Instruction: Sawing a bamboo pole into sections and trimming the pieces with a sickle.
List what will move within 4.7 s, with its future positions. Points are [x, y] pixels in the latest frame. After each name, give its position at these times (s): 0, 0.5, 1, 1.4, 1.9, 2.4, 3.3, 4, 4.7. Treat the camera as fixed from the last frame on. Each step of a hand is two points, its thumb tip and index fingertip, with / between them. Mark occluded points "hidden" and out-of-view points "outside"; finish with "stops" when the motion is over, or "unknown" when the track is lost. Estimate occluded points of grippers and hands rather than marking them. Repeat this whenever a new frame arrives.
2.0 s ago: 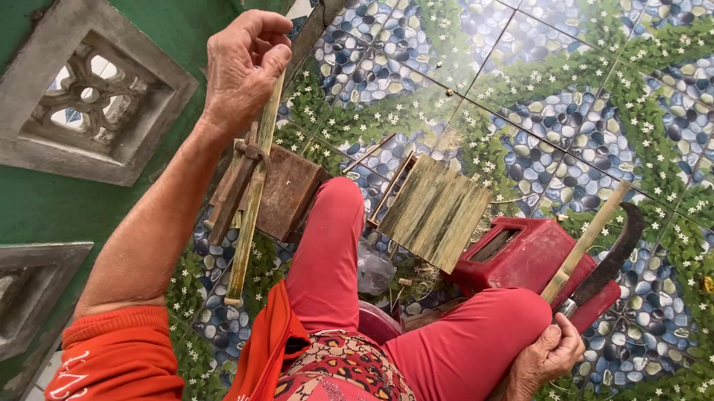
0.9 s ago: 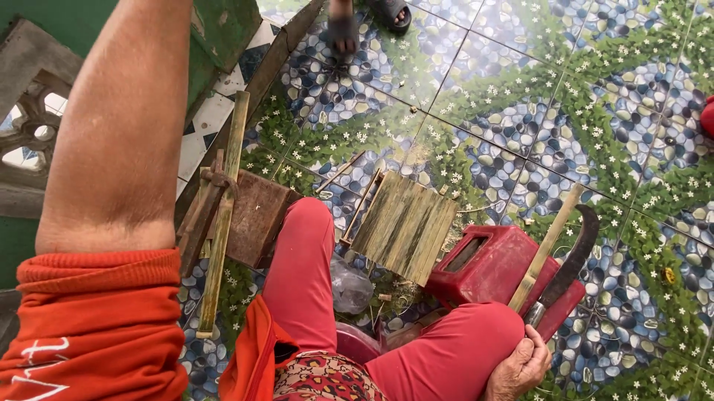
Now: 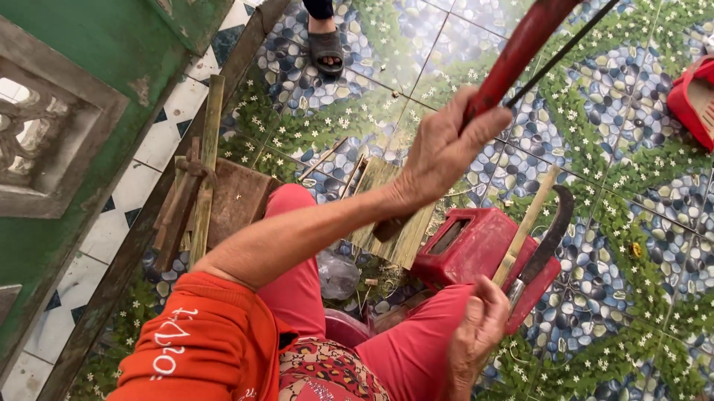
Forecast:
red bow saw: [533, 39] [656, 186] [711, 344] [709, 339] [674, 290] [666, 310] outside outside outside
long bamboo strip: [522, 232] [522, 232] [522, 232] [522, 232] [522, 232] [502, 260] [534, 250] [596, 327] [624, 361]
left hand: [498, 121]/[495, 116] [554, 294]/[546, 268] outside/[591, 386] [406, 294]/[411, 297] [474, 338]/[484, 327] [471, 322]/[455, 306] [489, 306]/[491, 302] [433, 391]/[447, 372] [428, 342]/[450, 334]
right hand: [477, 298]/[481, 281] [454, 328]/[450, 309] [473, 367]/[478, 361] [495, 353]/[496, 364] [480, 336]/[488, 335] [474, 371]/[473, 380] [513, 366]/[515, 362] [527, 346]/[544, 357] [532, 371]/[546, 386]

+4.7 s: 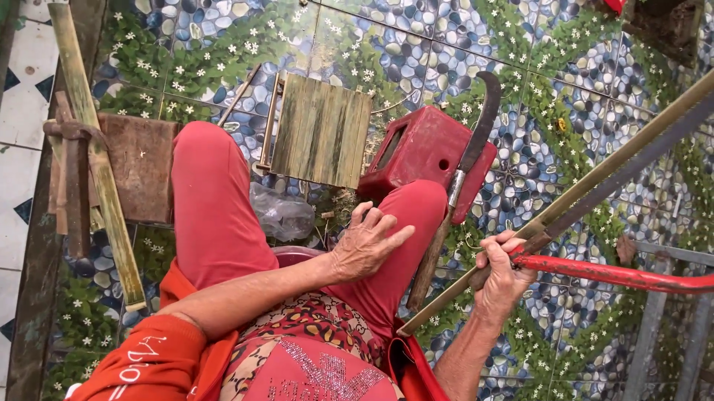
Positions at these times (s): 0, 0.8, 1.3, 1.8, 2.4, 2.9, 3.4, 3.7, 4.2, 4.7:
red bow saw: [669, 282] [655, 203] [542, 93] [448, 79] [494, 93] [575, 132] [513, 105] [517, 109] [505, 121] [579, 134]
long bamboo strip: [563, 204] [505, 166] [359, 170] [322, 175] [310, 149] [302, 142] [311, 159] [304, 167] [272, 129] [296, 120]
left hand: [391, 244]/[410, 232] [402, 256]/[413, 245] [330, 207]/[337, 202] [367, 171]/[371, 174] [321, 139]/[326, 137] [310, 75]/[319, 78] [328, 131]/[331, 137] [327, 135]/[328, 142] [303, 65]/[310, 66] [327, 69]/[335, 70]
right hand: [488, 242]/[501, 251] [444, 242]/[457, 249] [390, 238]/[405, 237] [356, 232]/[367, 228] [378, 234]/[388, 235] [419, 243]/[423, 250] [397, 237]/[400, 239] [399, 234]/[401, 236] [385, 240]/[389, 248] [404, 234]/[408, 236]

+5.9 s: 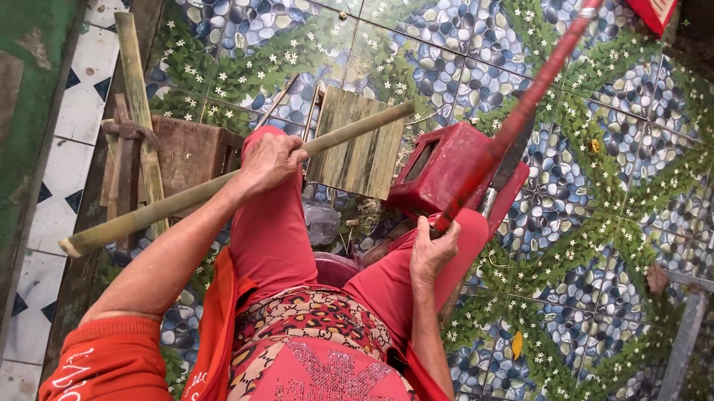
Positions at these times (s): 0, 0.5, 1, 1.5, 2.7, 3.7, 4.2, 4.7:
red bow saw: [515, 120] [357, 105] [347, 104] stops
long bamboo strip: [245, 176] [237, 171] [239, 165] [241, 166] [282, 215] [436, 236] [346, 214] [265, 197]
left hand: [302, 154]/[298, 163] [271, 143]/[273, 143] [267, 141]/[270, 140] [271, 141]/[272, 140] [328, 206]/[326, 206] [193, 181]/[198, 176] [340, 225]/[342, 223] [270, 202]/[271, 205]
right hand: [424, 219]/[441, 220] [368, 222]/[384, 214] [358, 219]/[370, 214] [356, 218]/[367, 213] [385, 189]/[372, 183] [518, 230]/[498, 227] [429, 175]/[412, 175] [297, 203]/[292, 202]

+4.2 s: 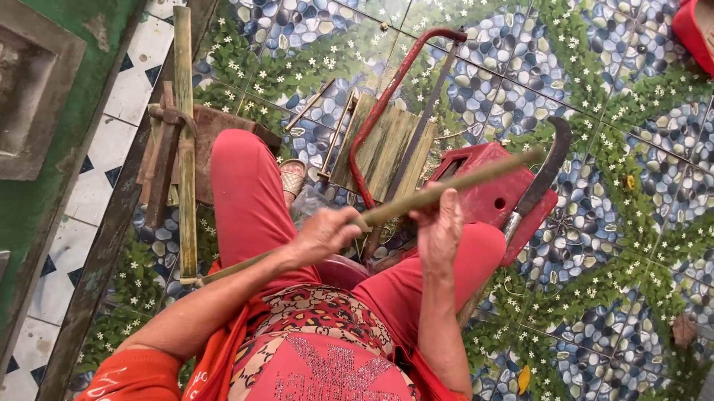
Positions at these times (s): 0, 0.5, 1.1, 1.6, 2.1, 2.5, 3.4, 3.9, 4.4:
long bamboo strip: [366, 219] [289, 194] [390, 236] [385, 264] [382, 262] [382, 261] [390, 255] [394, 207] [352, 174]
short bamboo slat: [349, 139] [349, 139] [349, 139] [349, 139] [349, 139] [349, 139] [336, 102] [335, 56] outside
left hand: [359, 230]/[361, 227] [293, 199]/[293, 201] [326, 149]/[329, 147] [327, 159]/[330, 153] [321, 157]/[320, 154] [338, 165]/[339, 160] [333, 159]/[333, 160] [335, 157]/[340, 161] [334, 155]/[341, 161]
right hand: [454, 191]/[436, 189] [318, 204]/[314, 202] [447, 216]/[427, 216] [463, 252]/[445, 248] [459, 249]/[442, 246] [454, 248]/[438, 246] [453, 239]/[436, 238] [433, 182]/[417, 182] [357, 154]/[351, 155]

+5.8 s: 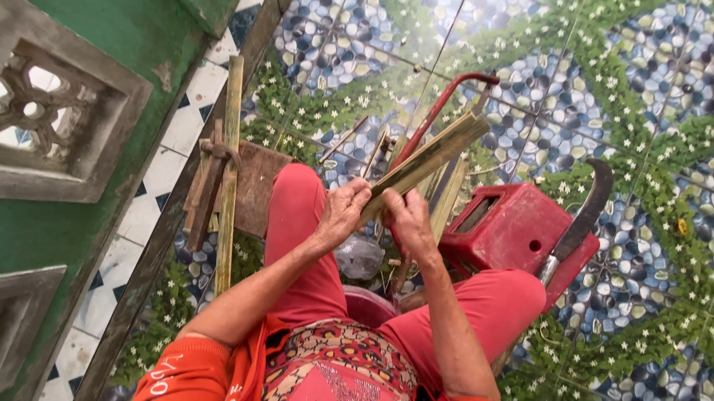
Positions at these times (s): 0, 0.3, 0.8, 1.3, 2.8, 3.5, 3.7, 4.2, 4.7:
long bamboo strip: [368, 207] [369, 213] [377, 223] [389, 220] [385, 233] [388, 239] [381, 230] [389, 198] [412, 196]
short bamboo slat: [422, 154] [433, 165] [443, 175] [453, 181] [453, 195] [464, 207] [468, 206] [496, 221] [510, 220]
left hand: [368, 189]/[373, 196] [375, 191]/[375, 201] [384, 206]/[386, 214] [394, 213]/[390, 206] [401, 239]/[402, 236] [404, 245]/[408, 238] [407, 237]/[410, 228] [430, 215]/[439, 209] [393, 246]/[398, 244]
right hand: [384, 191]/[384, 198] [414, 182]/[403, 182] [422, 183]/[420, 171] [433, 187]/[431, 175] [445, 196]/[442, 193] [442, 214]/[443, 208] [436, 211]/[433, 206] [482, 211]/[479, 204] [506, 214]/[503, 206]

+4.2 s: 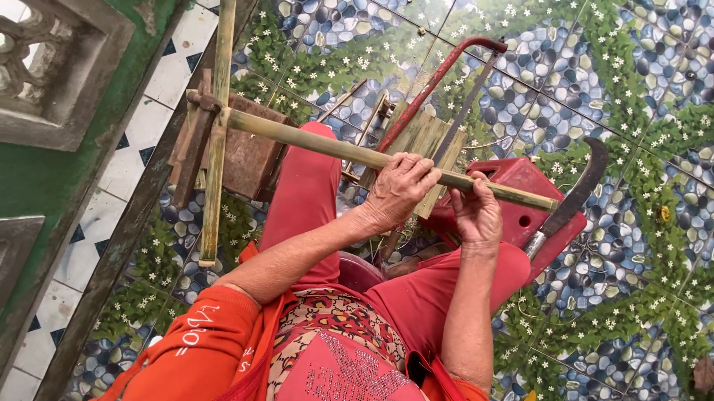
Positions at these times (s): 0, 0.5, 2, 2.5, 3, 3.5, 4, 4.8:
long bamboo strip: [385, 162] [407, 164] [372, 180] [371, 183] [365, 180] [369, 187] stops
short bamboo slat: [491, 190] [503, 192] [453, 167] [449, 147] [449, 158] [454, 186] [453, 192] [451, 194]
left hand: [426, 180]/[435, 174] [387, 208]/[392, 207] [391, 173]/[389, 167] [383, 153]/[381, 163] [382, 159]/[381, 165] [396, 190]/[398, 173] [394, 186]/[395, 190] [386, 192]/[386, 187]
right hand: [477, 181]/[475, 174] [500, 186]/[498, 179] [441, 174]/[438, 170] [439, 176]/[437, 166] [442, 174]/[437, 165] [439, 177]/[441, 169] [439, 185]/[439, 170] [435, 189]/[436, 177]

